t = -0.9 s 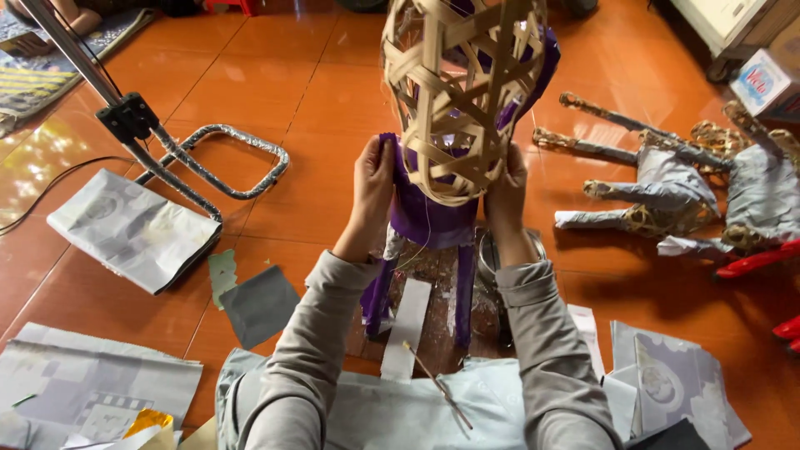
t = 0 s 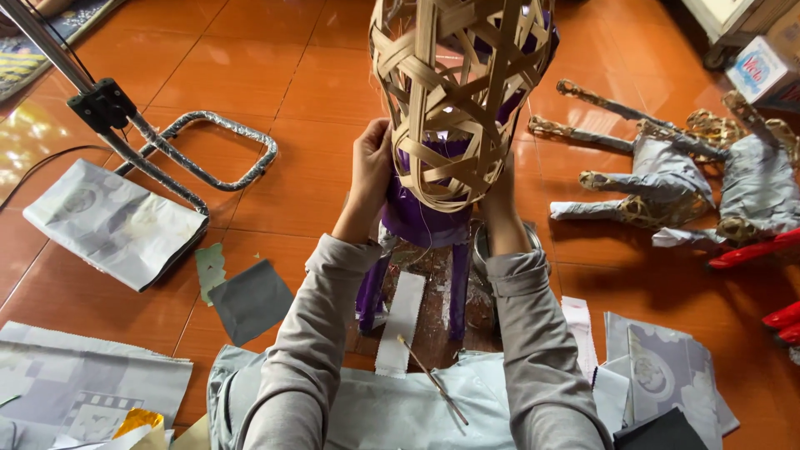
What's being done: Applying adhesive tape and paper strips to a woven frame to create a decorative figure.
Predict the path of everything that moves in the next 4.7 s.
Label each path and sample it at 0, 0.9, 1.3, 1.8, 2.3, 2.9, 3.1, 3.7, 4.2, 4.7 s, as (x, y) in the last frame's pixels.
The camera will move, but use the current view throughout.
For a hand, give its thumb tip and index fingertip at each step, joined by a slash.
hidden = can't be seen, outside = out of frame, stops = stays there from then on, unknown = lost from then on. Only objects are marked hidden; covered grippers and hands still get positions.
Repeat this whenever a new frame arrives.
thin wooden glue brush: (432, 380) (432, 380) (432, 380) (432, 380) (432, 380) (432, 380) (432, 380) (476, 307) (557, 227) (552, 228)
purple paper strip with white back: (401, 321) (401, 321) (401, 321) (401, 321) (401, 321) (401, 321) (401, 321) (401, 321) (416, 328) (420, 326)
left hand: (394, 123)/(406, 124) (396, 119)/(407, 117) (413, 109)/(426, 118) (391, 147)/(413, 124) (403, 145)/(386, 104) (409, 170)/(364, 121) (364, 262)/(366, 252) (419, 361)/(402, 349) (411, 362)/(401, 351) (413, 360)/(407, 346)
right hand: (495, 138)/(486, 132) (480, 159)/(474, 158) (494, 162)/(484, 165) (494, 180)/(468, 171) (453, 179)/(441, 162) (479, 221)/(461, 197) (590, 279)/(581, 259) (480, 359)/(476, 348) (567, 276)/(566, 278) (555, 265)/(554, 266)

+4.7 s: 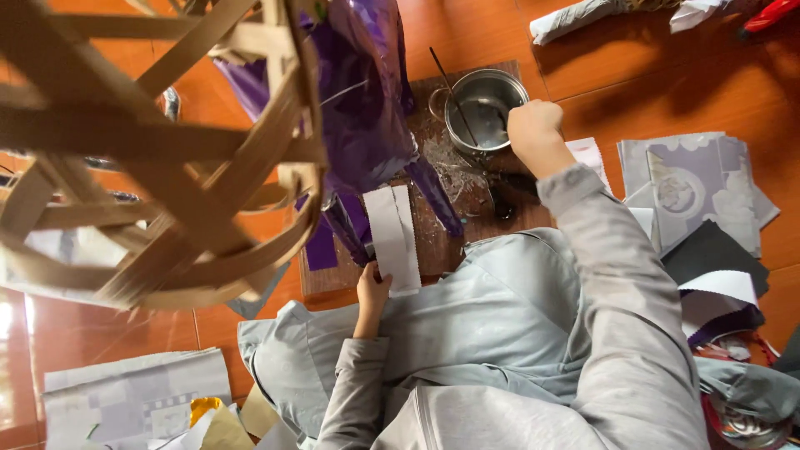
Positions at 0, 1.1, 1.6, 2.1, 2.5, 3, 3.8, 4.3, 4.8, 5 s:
thin wooden glue brush: (504, 120) hidden (363, 238) (401, 300) (416, 294) (378, 234) (400, 246) (401, 283) (402, 286) (369, 314)
purple paper strip with white back: (389, 238) (361, 266) (357, 260) (354, 252) (354, 252) (363, 253) (363, 257) (348, 252) (307, 299) (307, 320)
left hand: (391, 275)/(382, 263) (396, 273)/(395, 265) (394, 272)/(402, 267) (387, 268)/(396, 264) (385, 270)/(397, 262) (387, 270)/(400, 262) (387, 273)/(400, 266) (367, 250)/(383, 241) (338, 252)/(355, 236) (342, 249)/(356, 244)
right hand: (526, 124)/(527, 124) (513, 284)/(501, 276) (416, 244)/(408, 232) (450, 316)/(445, 310) (464, 311)/(462, 305) (417, 247)/(409, 236) (433, 266)/(421, 249) (435, 294)/(427, 278) (437, 302)/(424, 284) (396, 289)/(387, 260)

